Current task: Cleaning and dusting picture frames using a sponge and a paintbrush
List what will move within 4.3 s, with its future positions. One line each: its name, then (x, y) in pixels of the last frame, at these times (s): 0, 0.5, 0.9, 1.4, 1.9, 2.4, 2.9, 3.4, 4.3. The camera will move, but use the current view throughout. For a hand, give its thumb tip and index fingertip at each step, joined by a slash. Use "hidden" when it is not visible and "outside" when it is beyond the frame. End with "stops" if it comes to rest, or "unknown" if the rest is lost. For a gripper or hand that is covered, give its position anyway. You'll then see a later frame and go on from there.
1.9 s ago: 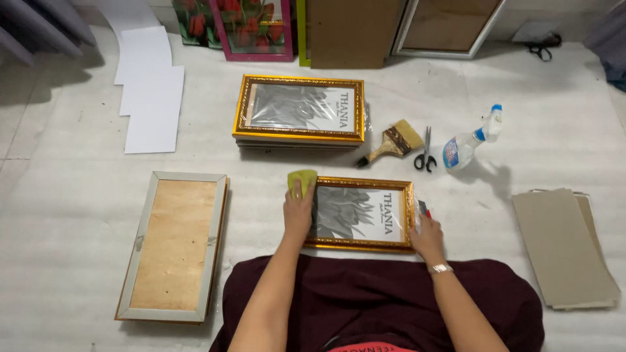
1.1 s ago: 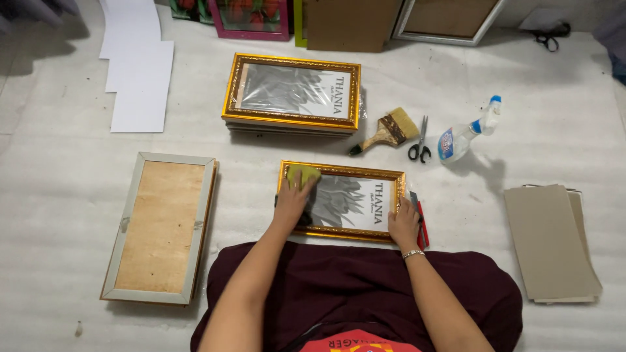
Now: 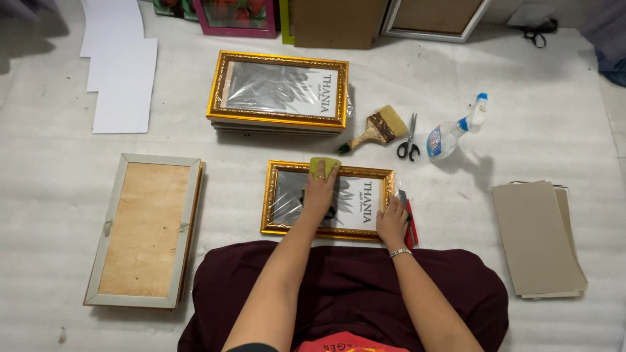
yellow sponge: (325, 168) (345, 203) (354, 169) (359, 198) (367, 206) (375, 175) (345, 174) (282, 174) (303, 184)
left hand: (329, 181)/(336, 165) (339, 218)/(355, 209) (354, 187)/(366, 172) (352, 212)/(369, 203) (359, 224)/(374, 213) (374, 190)/(385, 177) (343, 189)/(353, 180) (292, 171)/(279, 166) (301, 200)/(312, 191)
right hand: (379, 212)/(390, 194) (379, 212)/(390, 194) (380, 210)/(390, 194) (391, 198)/(387, 198) (399, 193)/(399, 192) (399, 193)/(398, 194) (394, 197)/(391, 201) (390, 201)/(388, 203) (390, 202)/(390, 202)

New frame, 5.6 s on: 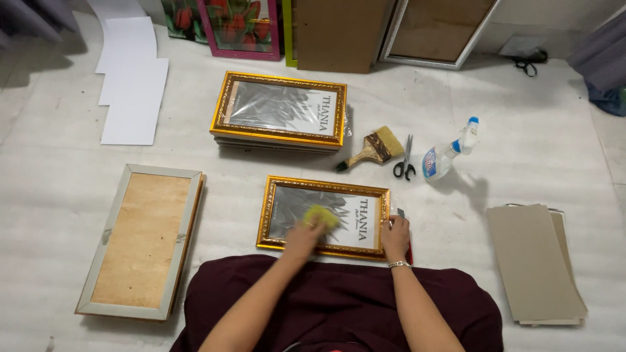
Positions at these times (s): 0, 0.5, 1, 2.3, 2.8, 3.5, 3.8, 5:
yellow sponge: (321, 218) (313, 224) (359, 238) (351, 230) (299, 212) (321, 203) (287, 192) (274, 178)
left hand: (313, 231)/(326, 223) (311, 237)/(320, 224) (352, 248)/(363, 240) (345, 238)/(354, 235) (303, 222)/(307, 218) (319, 219)/(326, 211) (292, 211)/(292, 189) (277, 199)/(272, 173)

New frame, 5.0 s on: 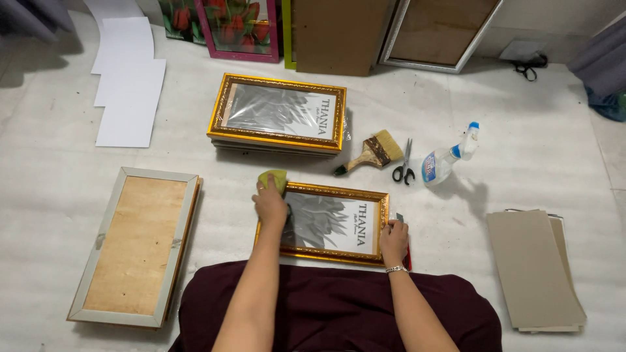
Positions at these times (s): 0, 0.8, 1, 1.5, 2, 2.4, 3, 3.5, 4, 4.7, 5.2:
yellow sponge: (273, 181) (363, 203) (311, 199) (335, 210) (316, 217) (292, 218) (370, 237) (375, 234) (377, 234) (312, 243) (317, 258)
left hand: (276, 202)/(271, 175) (356, 208)/(365, 202) (312, 195)/(305, 190) (337, 226)/(344, 212) (307, 229)/(316, 217) (290, 230)/(293, 213) (367, 247)/(350, 220) (274, 234)/(253, 221) (268, 225)/(259, 225) (252, 220)/(273, 220) (250, 220)/(271, 222)
right hand: (388, 227)/(388, 225) (388, 227)/(388, 224) (388, 228)/(389, 225) (387, 226)/(388, 223) (388, 228)/(389, 223) (387, 228)/(389, 224) (389, 228)/(392, 221) (368, 248)/(377, 224) (373, 245)/(381, 223) (320, 262)/(316, 240) (329, 275)/(316, 267)

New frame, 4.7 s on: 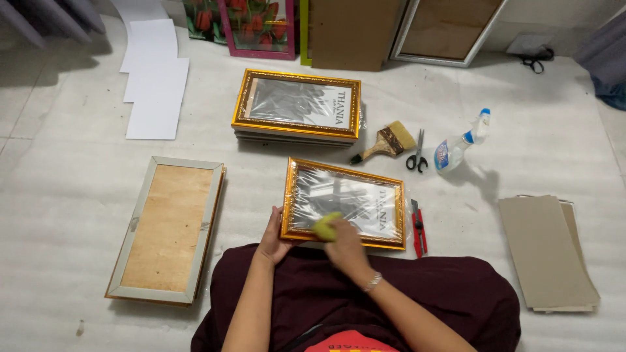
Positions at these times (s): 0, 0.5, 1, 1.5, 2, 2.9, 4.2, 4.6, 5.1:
yellow sponge: (328, 226) (332, 240) (310, 231) (361, 240) (401, 237) (343, 165) (345, 168) (303, 163) (406, 186)
left hand: (272, 202)/(291, 203) (269, 203)/(289, 206) (275, 203)/(294, 204) (283, 204)/(294, 204) (285, 204)/(289, 203) (286, 202)/(292, 199) (291, 204)/(294, 199) stops
right hand: (335, 244)/(331, 222) (344, 256)/(332, 248) (350, 250)/(341, 239) (369, 251)/(359, 241) (396, 238)/(403, 228) (339, 171)/(339, 161) (345, 180)/(342, 165) (309, 182)/(296, 165) (409, 197)/(404, 179)

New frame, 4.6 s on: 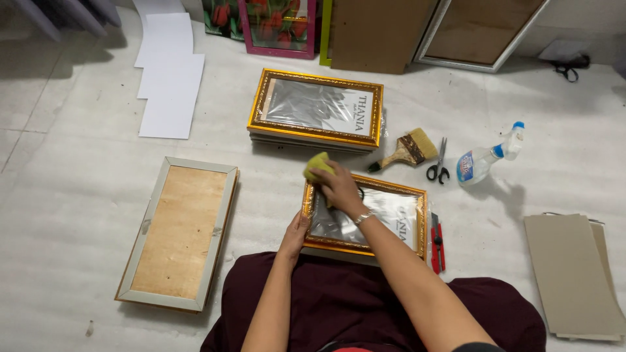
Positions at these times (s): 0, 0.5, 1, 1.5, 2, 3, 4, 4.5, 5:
yellow sponge: (318, 167) (424, 193) (343, 178) (307, 219) (313, 175) (320, 161) (373, 183) (366, 192) (333, 196)
left hand: (306, 212)/(308, 205) (306, 211)/(309, 204) (294, 210)/(311, 210) (269, 214)/(307, 209) (271, 215)/(309, 207) (286, 209)/(306, 206) stops
right hand: (323, 187)/(310, 170) (426, 205)/(422, 186) (341, 191)/(341, 173) (308, 235)/(302, 221) (314, 187)/(311, 178) (320, 175)/(316, 160) (378, 188)/(376, 178) (364, 204)/(359, 189) (332, 210)/(335, 202)

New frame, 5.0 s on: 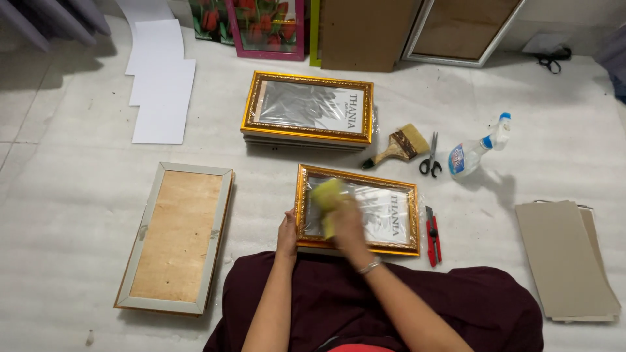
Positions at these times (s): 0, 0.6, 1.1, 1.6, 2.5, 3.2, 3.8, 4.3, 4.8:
yellow sponge: (329, 195) (401, 209) (309, 225) (398, 224) (366, 223) (335, 190) (334, 165) (303, 216) (324, 165)
left hand: (287, 207)/(300, 204) (283, 207)/(300, 204) (272, 212)/(298, 206) (277, 209)/(298, 206) (284, 208)/(299, 206) (284, 206)/(300, 205) (285, 208)/(304, 206) (270, 213)/(302, 205) (294, 207)/(306, 206)
right hand: (328, 209)/(331, 201) (401, 226)/(404, 204) (324, 244)/(310, 230) (409, 238)/(403, 228) (373, 240)/(371, 226) (335, 206)/(339, 185) (336, 181)/(335, 163) (310, 232)/(298, 224) (327, 182)/(317, 168)

